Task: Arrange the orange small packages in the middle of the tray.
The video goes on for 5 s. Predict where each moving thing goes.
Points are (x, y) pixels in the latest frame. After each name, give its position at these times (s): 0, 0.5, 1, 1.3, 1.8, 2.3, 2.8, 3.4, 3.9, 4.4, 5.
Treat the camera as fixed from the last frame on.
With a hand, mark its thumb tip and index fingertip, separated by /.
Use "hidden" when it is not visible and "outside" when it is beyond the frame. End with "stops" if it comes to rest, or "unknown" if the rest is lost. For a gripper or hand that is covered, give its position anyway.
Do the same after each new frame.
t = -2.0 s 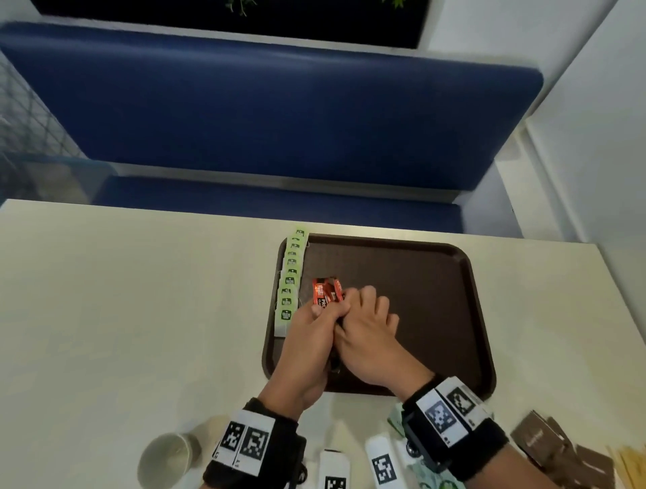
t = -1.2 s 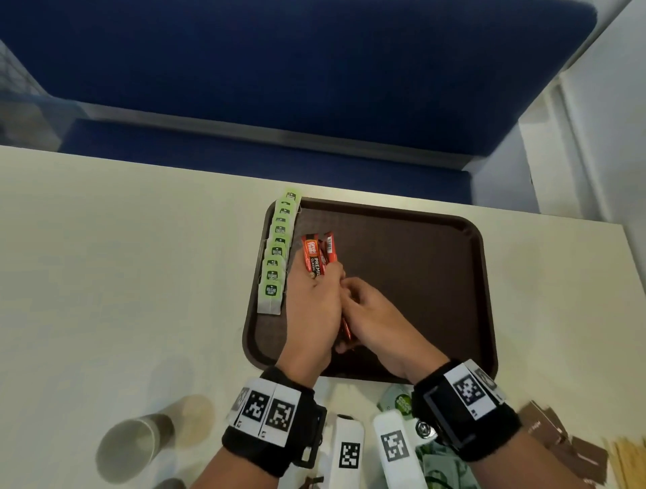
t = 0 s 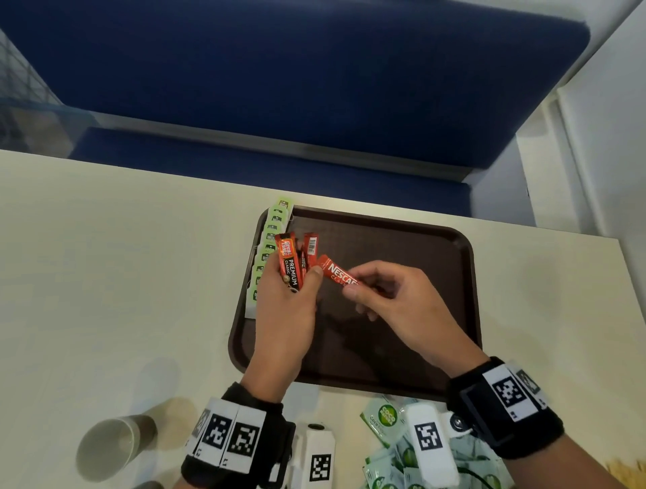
bunch of orange coffee sachets: (296, 265) (244, 256) (243, 250) (243, 247) (275, 244) (265, 239) (262, 236) (276, 245) (262, 240) (252, 244) (252, 238)
red-orange Nescafe sachet: (341, 272) (321, 224) (314, 221) stops
orange Premium coffee sachet: hidden hidden hidden hidden (299, 235) (311, 210) (306, 248) (301, 235) (317, 243) (313, 244) (310, 231)
left hand: (318, 259)/(308, 248) (263, 245)/(254, 239) (262, 241)/(254, 233) (263, 238)/(255, 230) (298, 231)/(290, 219) (290, 230)/(282, 224) (289, 230)/(283, 226) (303, 246)/(288, 228) (288, 239)/(273, 224) (275, 239)/(260, 226) (276, 233)/(260, 220)
right hand: (348, 290)/(345, 279) (337, 231)/(332, 226) (325, 227)/(326, 219) (319, 224)/(321, 219) (298, 225)/(294, 220) (330, 224)/(329, 211) (333, 269)/(316, 250) (310, 263)/(316, 258) (335, 232)/(332, 224) (320, 249)/(322, 237) (314, 235)/(316, 225)

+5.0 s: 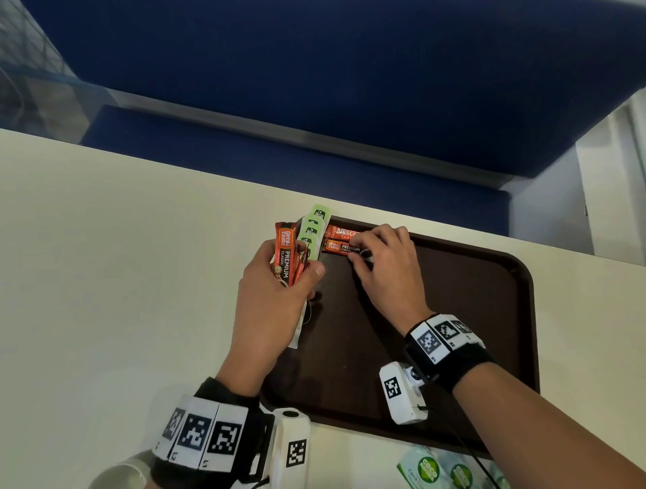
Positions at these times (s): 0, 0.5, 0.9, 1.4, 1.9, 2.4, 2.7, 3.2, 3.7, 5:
bunch of orange coffee sachets: (289, 259) (299, 264) (310, 261) (320, 264) (329, 268) (288, 265) (284, 267) (279, 267) (290, 266) (316, 269)
red-orange Nescafe sachet: hidden hidden (341, 291) (381, 274) (373, 305) (364, 278) (351, 275) (342, 263) stops
left hand: (318, 257)/(299, 238) (329, 249)/(326, 244) (351, 252)/(350, 253) (360, 263)/(354, 250) (370, 278)/(354, 253) (321, 265)/(306, 246) (318, 264)/(302, 249) (314, 266)/(297, 250) (326, 258)/(317, 249) (357, 273)/(338, 257)
right hand: (353, 253)/(355, 240) (343, 263)/(339, 253) (362, 277)/(362, 263) (406, 295)/(408, 283) (388, 280)/(387, 256) (386, 269)/(381, 263) (356, 282)/(357, 272) (348, 270)/(348, 265) (349, 264)/(346, 260) (374, 302)/(378, 287)

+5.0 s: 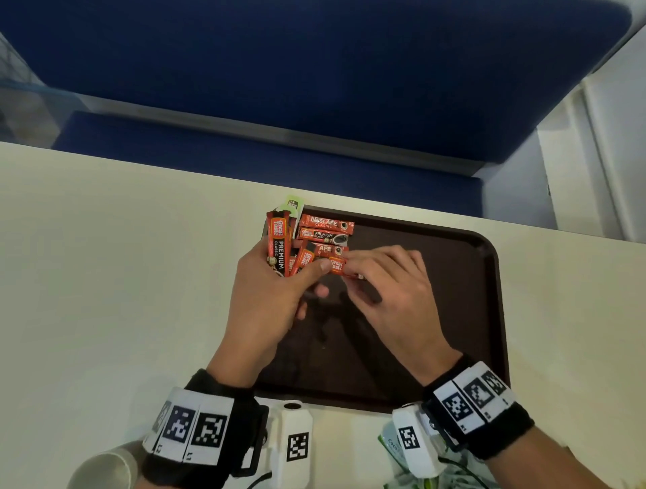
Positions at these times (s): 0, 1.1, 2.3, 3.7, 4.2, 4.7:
bunch of orange coffee sachets: (286, 251) (243, 257) (285, 258) (242, 262) (246, 260) (275, 254)
orange Premium coffee sachet: (335, 265) (320, 263) stops
left hand: (324, 252)/(307, 239) (278, 255)/(265, 249) (319, 259)/(308, 256) (271, 254)/(263, 260) (272, 245)/(277, 254) (287, 249)/(293, 235)
right hand: (345, 281)/(347, 266) (328, 267)/(329, 256) (345, 265)/(345, 247) (321, 283)/(322, 271) (322, 272)/(322, 262) (304, 297)/(314, 275)

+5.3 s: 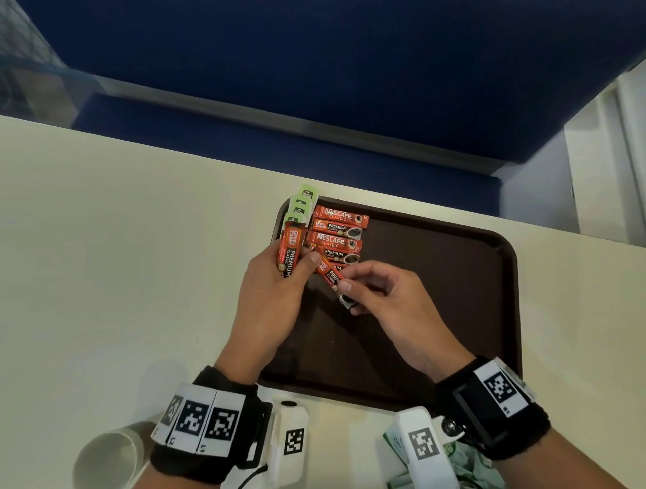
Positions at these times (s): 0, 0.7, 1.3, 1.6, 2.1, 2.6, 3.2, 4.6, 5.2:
bunch of orange coffee sachets: (291, 252) (285, 254) (275, 256) (272, 257) (271, 257) (275, 256) (315, 275) (308, 287) (256, 265)
orange Premium coffee sachet: (334, 279) (330, 273) (337, 281) (334, 294) (329, 285) (326, 282) hidden hidden (327, 282)
orange Premium coffee sachet: hidden hidden hidden hidden hidden hidden hidden (338, 328) (319, 306)
left hand: (314, 245)/(315, 240) (304, 247)/(301, 238) (295, 251)/(293, 246) (291, 250)/(290, 249) (290, 250)/(289, 249) (294, 251)/(281, 244) (338, 276)/(332, 261) (332, 289)/(335, 285) (278, 260)/(282, 256)
right hand: (344, 283)/(341, 275) (340, 283)/(341, 270) (353, 286)/(351, 278) (350, 295)/(349, 289) (338, 293)/(339, 279) (335, 279)/(340, 265) (345, 274)/(338, 263) (342, 291)/(341, 282) (325, 306)/(323, 291)

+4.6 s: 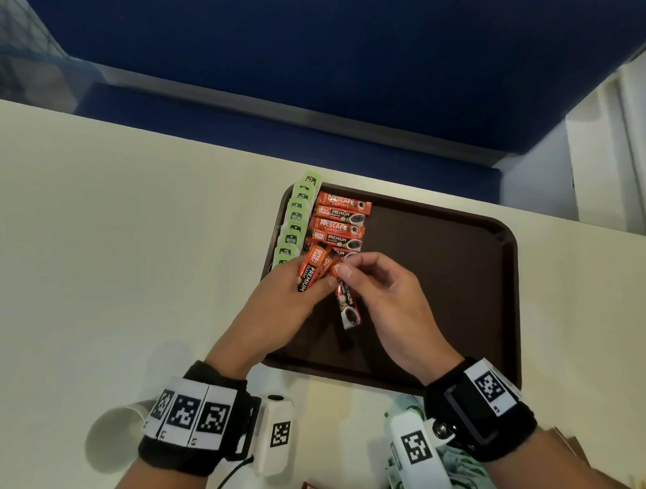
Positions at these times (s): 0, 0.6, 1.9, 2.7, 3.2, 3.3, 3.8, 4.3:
bunch of orange coffee sachets: (313, 268) (261, 247) (288, 253) (258, 241) (256, 242) (255, 242) hidden hidden
orange Premium coffee sachet: (345, 298) (327, 283) stops
orange Premium coffee sachet: hidden hidden (332, 257) (316, 301) (313, 295) (313, 294) (324, 298) (324, 298)
orange Premium coffee sachet: hidden hidden hidden hidden hidden hidden (318, 266) (336, 286)
left hand: (336, 270)/(339, 267) (284, 242)/(286, 239) (312, 248)/(312, 258) (273, 233)/(287, 251) (274, 232)/(286, 250) (273, 233)/(287, 251) (323, 270)/(317, 274) (314, 267)/(317, 261)
right hand: (346, 272)/(345, 264) (329, 289)/(327, 275) (361, 248)/(356, 238) (324, 303)/(321, 295) (322, 302)/(321, 289) (321, 301)/(320, 288) (334, 260)/(326, 246) (366, 284)/(361, 276)

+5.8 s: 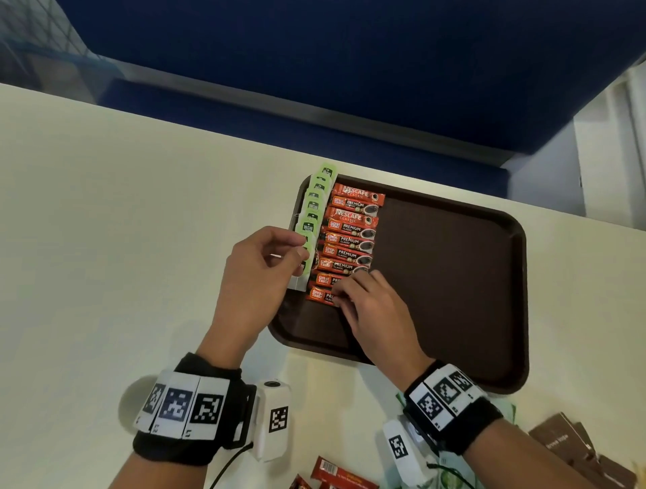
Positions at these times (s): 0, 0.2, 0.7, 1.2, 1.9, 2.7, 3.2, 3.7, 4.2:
small bunch of orange sachets: (336, 478) (336, 478) (336, 478) outside (322, 473) (327, 318) (284, 296) (307, 294) (282, 287)
orange Premium coffee sachet: hidden hidden hidden hidden hidden hidden (345, 321) (351, 306) (339, 319)
left hand: (303, 244)/(301, 238) (300, 242)/(298, 237) (301, 244)/(302, 239) (361, 296)/(366, 293) (343, 345)/(351, 344) (327, 297)/(345, 298) (293, 285)/(307, 275) (333, 289)/(329, 274) (303, 278)/(303, 276)
right hand: (338, 300)/(337, 291) (336, 300)/(337, 288) (347, 298)/(346, 289) outside/(332, 439) (348, 479)/(340, 472) (336, 330)/(318, 290) (358, 324)/(348, 311) (372, 310)/(371, 298) (360, 321)/(361, 316)

